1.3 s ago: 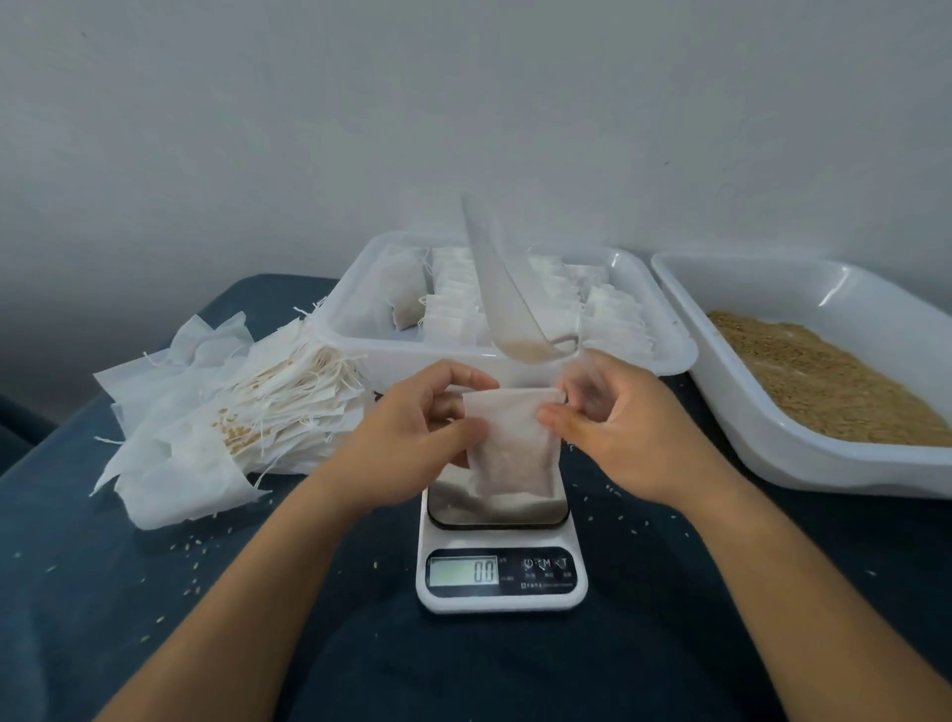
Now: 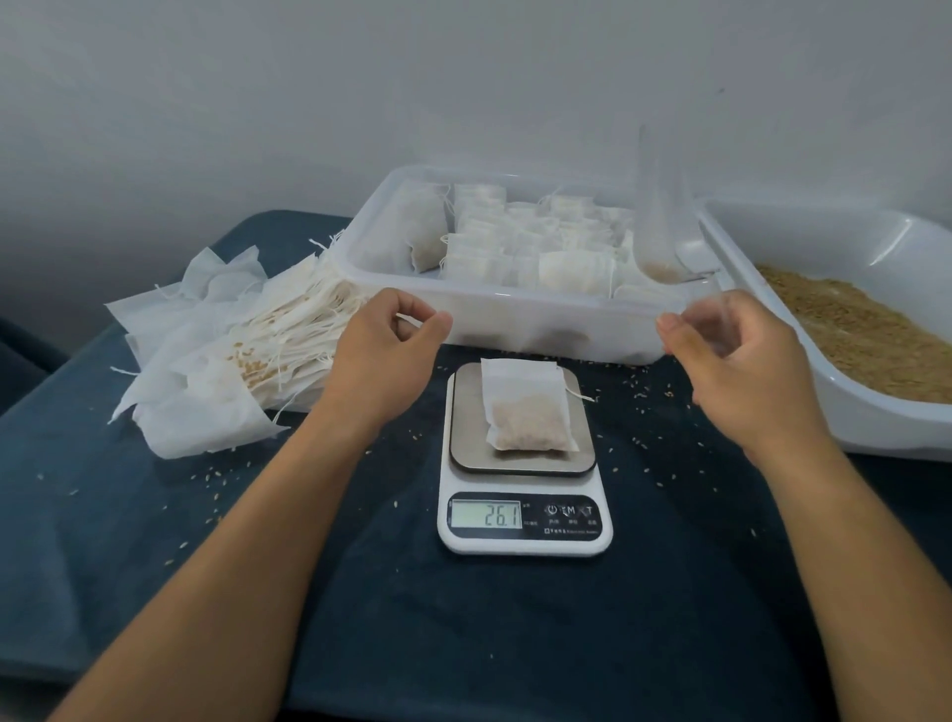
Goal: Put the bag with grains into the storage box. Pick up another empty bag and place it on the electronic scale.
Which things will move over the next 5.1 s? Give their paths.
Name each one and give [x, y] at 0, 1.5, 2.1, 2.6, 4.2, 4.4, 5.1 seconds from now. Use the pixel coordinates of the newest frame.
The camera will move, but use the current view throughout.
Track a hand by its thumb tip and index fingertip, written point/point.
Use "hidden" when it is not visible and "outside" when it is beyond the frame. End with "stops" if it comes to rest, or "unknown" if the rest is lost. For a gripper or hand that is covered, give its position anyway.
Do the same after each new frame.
white drawstring bag with grains: [527, 406] [494, 348] [436, 184] [419, 228] [426, 239] stops
white drawstring bag: hidden hidden hidden [266, 272] hidden hidden [597, 317]
clear plastic scoop: [666, 231] hidden hidden hidden hidden hidden [824, 305]
left hand: [440, 312]/[431, 319] [500, 308]/[482, 288] [496, 305]/[486, 279] [442, 354]/[422, 366] unknown
right hand: [663, 312]/[676, 324] [486, 385]/[470, 270] [434, 150]/[441, 153] [420, 191]/[433, 202] unknown

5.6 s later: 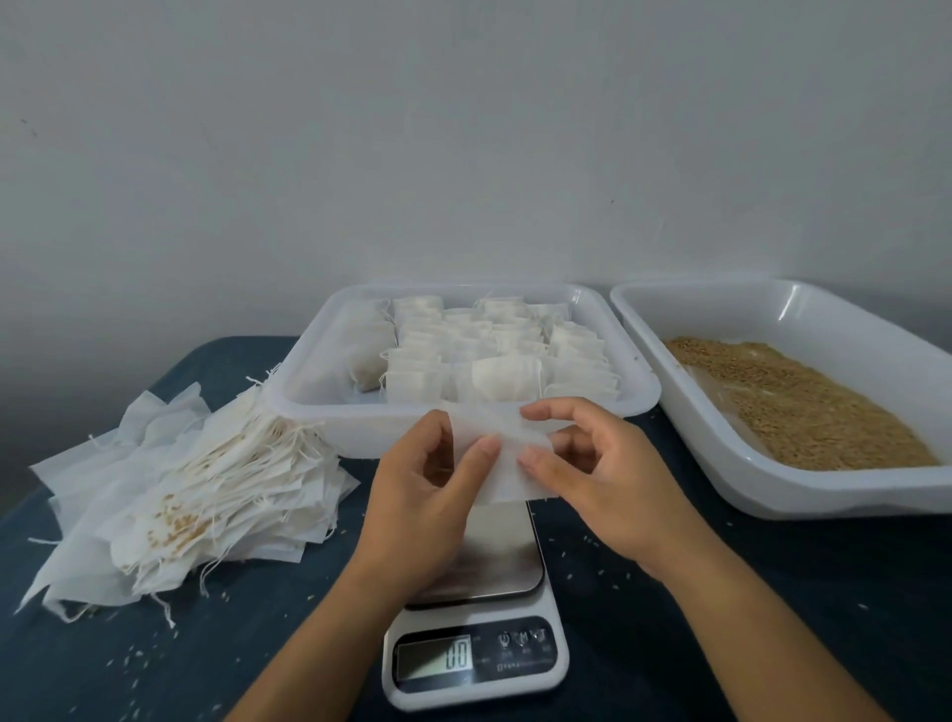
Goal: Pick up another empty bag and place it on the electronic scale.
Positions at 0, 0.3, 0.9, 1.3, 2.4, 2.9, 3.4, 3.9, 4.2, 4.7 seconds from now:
white drawstring bag: [498, 454] [500, 450] [508, 431] [507, 463] [505, 485] [511, 481] [509, 484] [501, 485] [485, 475] [488, 481]
left hand: [492, 434]/[470, 456] [490, 439]/[493, 433] [503, 473]/[482, 448] [507, 462]/[519, 465] [508, 468]/[527, 482] [517, 469]/[532, 477] [524, 478]/[531, 477] [514, 467]/[521, 484] [490, 459]/[506, 475] [468, 471]/[466, 486]
right hand: [521, 447]/[522, 411] [541, 410]/[532, 396] [519, 445]/[522, 404] [511, 457]/[506, 418] [518, 452]/[511, 428] [519, 451]/[516, 427] [512, 456]/[513, 434] [510, 454]/[510, 433] [497, 471]/[502, 440] [527, 463]/[514, 463]

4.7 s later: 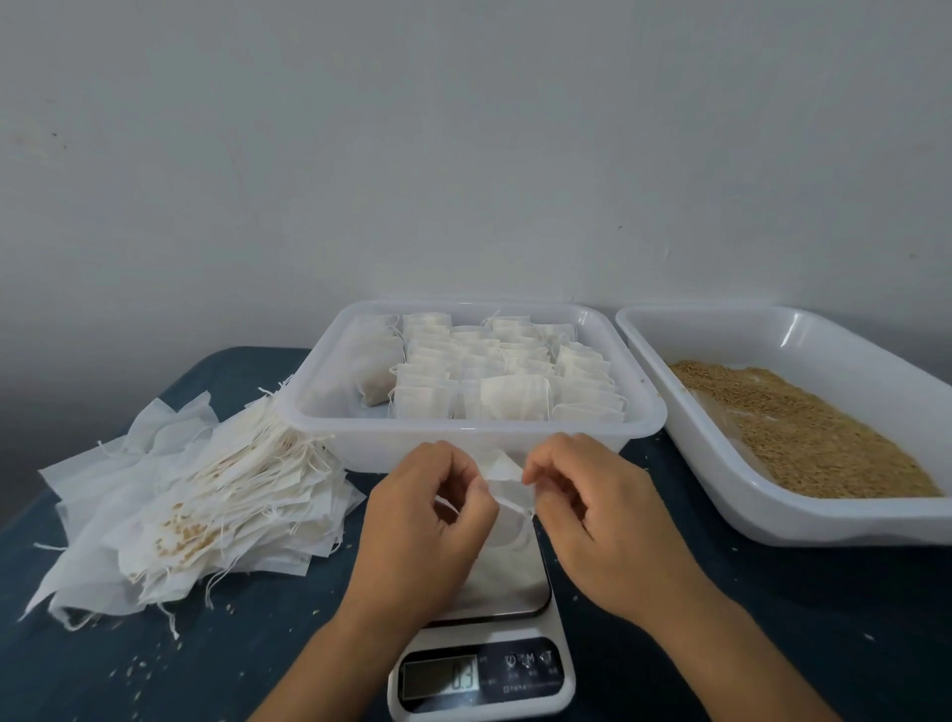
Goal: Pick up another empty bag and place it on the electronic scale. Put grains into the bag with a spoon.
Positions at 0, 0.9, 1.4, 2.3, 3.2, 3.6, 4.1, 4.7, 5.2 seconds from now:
white drawstring bag: [501, 499] [459, 555] [532, 488] [564, 493] [560, 503] [563, 504] [562, 497] [494, 463] [505, 472]
clear plastic scoop: [720, 420] [720, 420] [720, 420] [733, 416] [897, 428] [760, 443] [746, 358] [627, 386] [597, 434]
left hand: [480, 488]/[478, 503] [478, 488]/[470, 518] [570, 540]/[598, 508] [612, 530]/[603, 498] [606, 545]/[571, 521] [607, 549]/[576, 514] [605, 535]/[581, 500] [534, 480]/[511, 458] [536, 489]/[509, 468]
right hand: [537, 481]/[524, 481] [490, 542]/[504, 547] [539, 481]/[547, 514] [732, 415]/[756, 420] outside [803, 446]/[793, 440] [781, 378]/[790, 407] [739, 404]/[703, 372] [696, 417]/[658, 394]

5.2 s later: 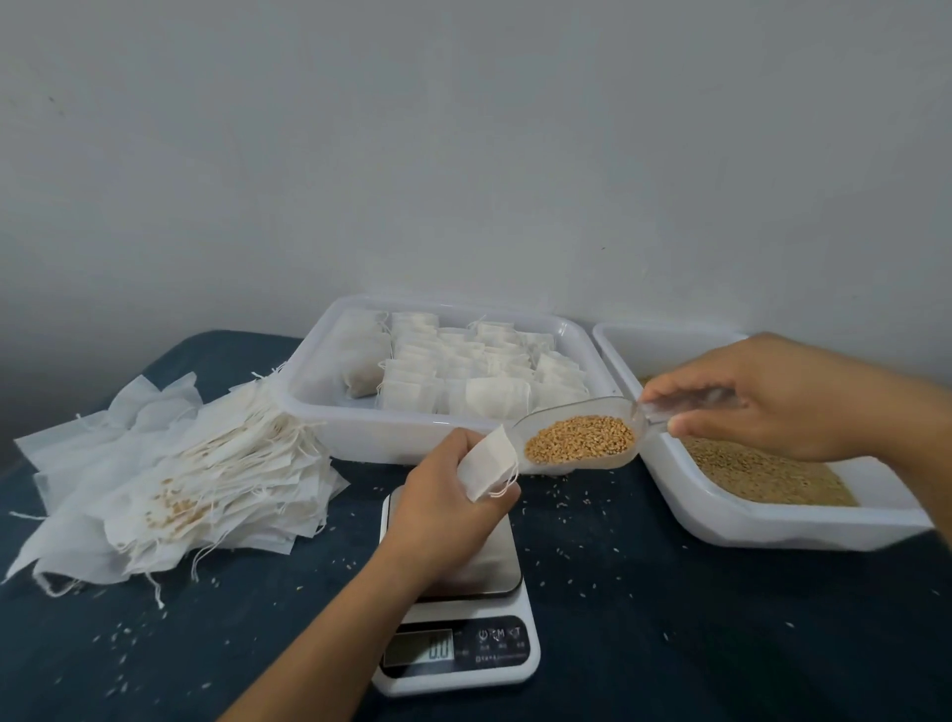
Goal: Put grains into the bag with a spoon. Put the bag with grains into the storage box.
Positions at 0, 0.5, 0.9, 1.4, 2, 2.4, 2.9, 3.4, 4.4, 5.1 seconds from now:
white drawstring bag: [488, 466] [496, 470] [497, 470] [492, 467] [472, 437] [462, 452] [460, 465] [473, 430] [462, 426] [556, 433]
clear plastic scoop: [577, 435] [571, 437] [570, 435] [567, 433] [548, 402] [515, 337] [466, 296] [483, 267] [615, 306] [726, 426]
left hand: [515, 483]/[491, 463] [523, 490]/[506, 463] [525, 491]/[506, 463] [521, 485]/[504, 458] [515, 463]/[506, 441] [496, 464]/[513, 432] [491, 457]/[522, 442] [466, 415]/[479, 438] [492, 463]/[475, 450] [566, 471]/[542, 467]
right hand: [661, 426]/[630, 404] [650, 415]/[620, 390] [648, 409]/[618, 385] [651, 410]/[622, 387] [641, 428]/[619, 407] [545, 417]/[558, 406] [486, 412]/[506, 393] [502, 377]/[534, 370] [614, 358]/[616, 361] [640, 338]/[638, 344]

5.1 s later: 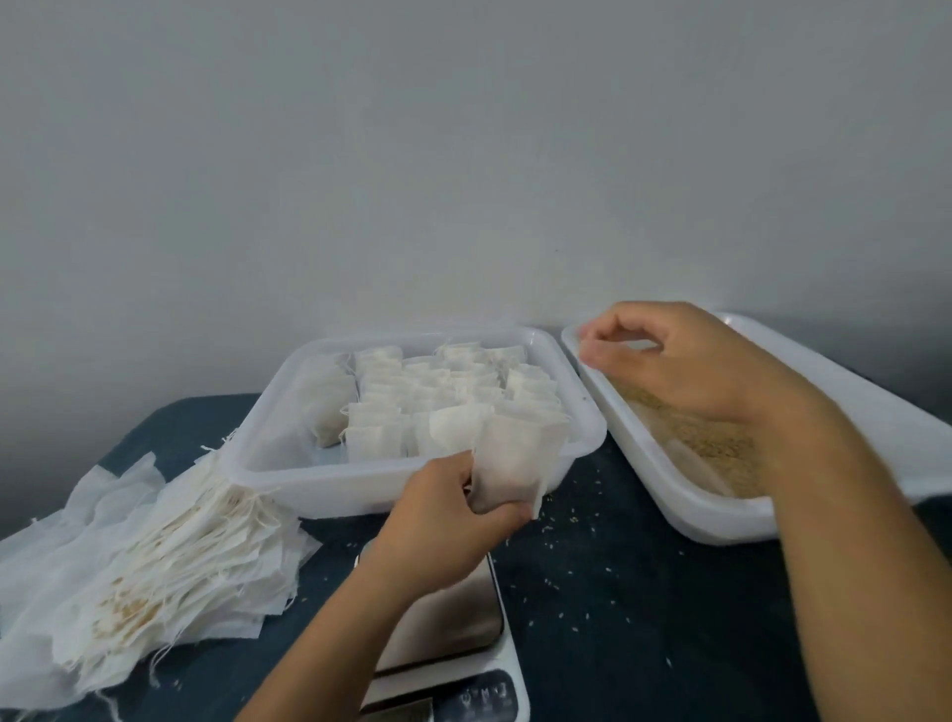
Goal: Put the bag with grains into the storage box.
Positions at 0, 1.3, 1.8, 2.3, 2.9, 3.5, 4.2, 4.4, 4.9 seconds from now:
white drawstring bag: [515, 462] [627, 357] [624, 355] [625, 354] [623, 355] [612, 374] [458, 453] [435, 471] [429, 542]
left hand: [530, 501]/[506, 500] [622, 382]/[626, 364] [614, 380]/[619, 365] [617, 377]/[623, 362] [625, 376]/[616, 367] [618, 413]/[615, 398] [432, 449]/[443, 480] [410, 478]/[409, 492] [396, 532]/[400, 541]
right hand: [577, 350]/[580, 355] [652, 350]/[642, 359] [649, 354]/[641, 362] [648, 353]/[639, 356] [649, 347]/[641, 357] [629, 338]/[625, 341] [476, 421]/[475, 414] [456, 451]/[465, 468] [448, 514]/[447, 512]

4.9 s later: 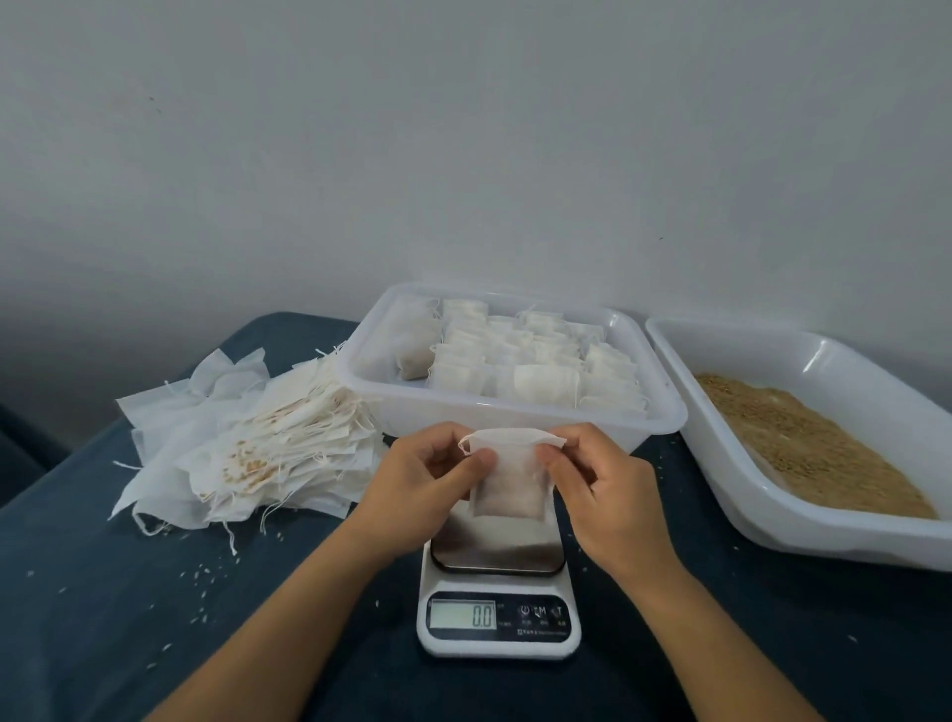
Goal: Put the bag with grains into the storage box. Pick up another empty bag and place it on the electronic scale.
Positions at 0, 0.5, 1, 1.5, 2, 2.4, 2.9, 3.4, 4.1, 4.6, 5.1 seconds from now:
white drawstring bag: [510, 473] [508, 497] [506, 502] [506, 502] [506, 502] [481, 479] [398, 308] [406, 352] stops
white drawstring bag: hidden hidden hidden hidden hidden hidden [286, 385] [286, 385] [286, 385] [268, 390] [320, 362]
left hand: [491, 454]/[491, 463] [476, 485]/[477, 459] [431, 430]/[430, 435] [423, 444]/[427, 459] [426, 441]/[430, 458] [427, 444]/[428, 463] [429, 442]/[431, 460] [429, 440]/[432, 459] [431, 471]/[437, 457] unknown
right hand: [544, 448]/[538, 448] [530, 484]/[531, 486] [586, 443]/[580, 466] [578, 468]/[569, 482] [535, 449]/[529, 464] [491, 431]/[502, 431] [415, 276]/[412, 283] [429, 339]/[424, 345] [269, 379]/[261, 367] [293, 391]/[283, 403] [354, 333]/[345, 351]

